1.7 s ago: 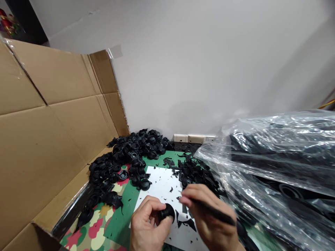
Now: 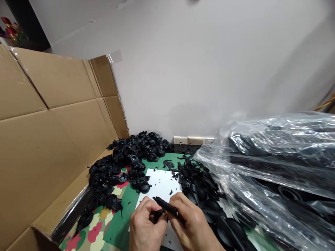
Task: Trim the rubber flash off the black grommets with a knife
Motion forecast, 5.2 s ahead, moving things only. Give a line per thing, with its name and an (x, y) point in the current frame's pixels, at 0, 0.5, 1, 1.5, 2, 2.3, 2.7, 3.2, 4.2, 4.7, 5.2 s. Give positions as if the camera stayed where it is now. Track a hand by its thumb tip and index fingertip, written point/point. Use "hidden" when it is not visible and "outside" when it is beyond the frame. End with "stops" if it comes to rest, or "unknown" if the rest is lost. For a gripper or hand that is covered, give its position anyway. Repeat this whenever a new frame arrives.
black-handled trimming knife: (169, 208) (167, 216) (185, 194) (178, 203) (185, 193) (186, 193) (182, 195) (182, 195) (193, 206) (190, 228) (194, 187)
black ribbed rubber grommet: (159, 215) (166, 212) (163, 212) (166, 207) (170, 209) (172, 210) (167, 209) (165, 208) (160, 212) stops
left hand: (159, 212)/(161, 220) (163, 210)/(170, 224) (163, 211)/(161, 213) (166, 198)/(166, 200) (174, 217)/(171, 201) (175, 218)/(175, 203) (169, 214)/(172, 207) (166, 210)/(172, 205) (158, 211)/(165, 209) (162, 213)/(167, 211) (160, 214)/(166, 208)
right hand: (172, 211)/(166, 218) (178, 216)/(172, 222) (183, 197)/(185, 203) (170, 208)/(174, 215) (170, 199)/(180, 210) (173, 196)/(184, 211) (169, 202)/(179, 214) (168, 202)/(176, 211) (175, 208)/(173, 210) (175, 216)/(168, 224) (181, 189)/(181, 198)

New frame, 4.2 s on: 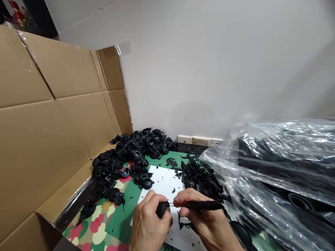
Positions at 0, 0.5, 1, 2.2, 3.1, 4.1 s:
black-handled trimming knife: (199, 205) (195, 227) (200, 186) (200, 206) (197, 231) (199, 221)
left hand: (161, 207)/(168, 206) (165, 210)/(170, 208) (163, 210)/(169, 205) (161, 209)/(166, 205) (167, 212)/(169, 212) (168, 212)/(168, 212)
right hand: (181, 205)/(177, 207) (180, 213)/(172, 221) (187, 188)/(185, 196) (179, 211)/(177, 209) (180, 213)/(176, 220) (175, 217)/(174, 223)

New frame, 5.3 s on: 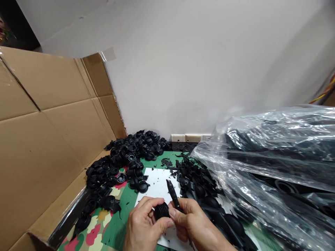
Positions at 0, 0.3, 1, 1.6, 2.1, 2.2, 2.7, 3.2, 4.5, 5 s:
black-handled trimming knife: (175, 199) (175, 199) (177, 198) (177, 197) (175, 194) (176, 195) (178, 196) (187, 192) (207, 233) (201, 204)
black ribbed rubber grommet: (162, 211) (163, 210) (163, 209) (164, 207) (165, 206) (166, 206) (166, 208) (161, 210) (167, 220) (161, 220)
left hand: (168, 219)/(166, 204) (166, 219)/(163, 201) (166, 213)/(161, 203) (166, 214)/(165, 198) (163, 213)/(166, 198) (164, 213)/(166, 199) (165, 219)/(168, 203) (164, 218)/(160, 199) (171, 224)/(166, 208) (165, 228)/(160, 209)
right hand: (164, 205)/(169, 210) (165, 207)/(170, 212) (166, 205)/(170, 209) (166, 205)/(171, 211) (164, 203)/(171, 212) (164, 202)/(172, 211) (164, 200)/(169, 209) (173, 198)/(170, 193) (180, 215)/(178, 217) (184, 206)/(183, 213)

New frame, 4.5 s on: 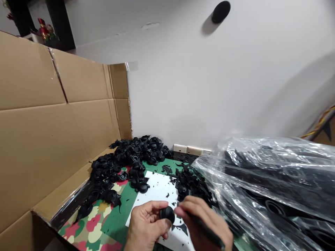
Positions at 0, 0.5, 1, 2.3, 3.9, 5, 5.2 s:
black-handled trimming knife: (203, 227) (201, 202) (176, 223) (209, 208) (246, 223) (327, 211) (329, 209)
black ribbed rubber grommet: (167, 215) (162, 214) (162, 213) (165, 217) (227, 218) hidden hidden
black rubber strip of untrimmed grommets: (213, 222) (213, 222) (213, 222) hidden hidden (197, 196) (199, 180)
left hand: (171, 218)/(167, 205) (165, 220)/(162, 204) (165, 224)/(162, 203) (167, 219)/(162, 205) (225, 227)/(221, 214) (204, 184)/(197, 180) (204, 162)/(189, 163)
right hand: (181, 210)/(180, 211) (187, 201)/(184, 208) (179, 222)/(169, 220) (201, 205)/(188, 199) (238, 224)/(224, 214) (291, 199)/(269, 187) (270, 185)/(266, 185)

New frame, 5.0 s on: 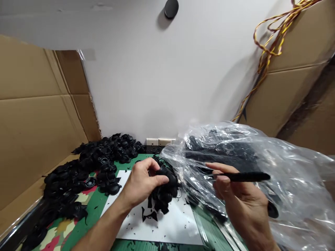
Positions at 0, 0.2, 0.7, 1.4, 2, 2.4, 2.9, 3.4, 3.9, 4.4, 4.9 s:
black-handled trimming knife: (237, 177) (237, 175) (203, 174) (171, 184) (175, 177) (166, 184) (161, 193) (171, 174) (141, 198) (137, 211) (150, 193)
black rubber strip of untrimmed grommets: (164, 188) (161, 174) (163, 201) (156, 201) (149, 211) (151, 210) (150, 211) (152, 211) (144, 218) (143, 219) (146, 210)
left hand: (166, 177)/(159, 176) (158, 159)/(145, 163) (154, 178)/(147, 174) (149, 187)/(144, 184) (132, 192)/(130, 191) (140, 193)/(136, 190) (145, 199)/(140, 195) (139, 193)/(135, 190) (137, 196)/(135, 192) (140, 178)/(130, 182) (133, 182)/(129, 181)
right hand: (218, 174)/(208, 168) (207, 167)/(207, 167) (180, 170)/(179, 167) (157, 184)/(157, 183) (164, 176)/(165, 177) (152, 186)/(152, 185) (157, 186)/(152, 190) (162, 174)/(159, 175) (148, 199)/(145, 200) (150, 209)/(142, 212) (159, 193)/(153, 196)

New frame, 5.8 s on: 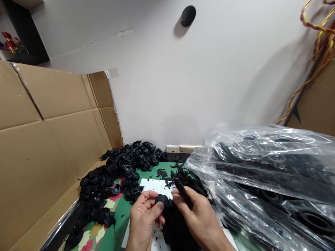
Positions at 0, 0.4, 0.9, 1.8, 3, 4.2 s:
black-handled trimming knife: (184, 194) (208, 194) (202, 202) (200, 228) (205, 205) (205, 211)
left hand: (164, 200)/(157, 196) (164, 200)/(156, 197) (164, 200)/(156, 198) (171, 207)/(163, 204) (171, 207)/(162, 203) (173, 211)/(164, 207)
right hand: (175, 192)/(173, 200) (187, 194)/(181, 190) (180, 202)/(180, 200) (180, 205)/(174, 209) (179, 204)/(180, 205) (180, 210)/(178, 209)

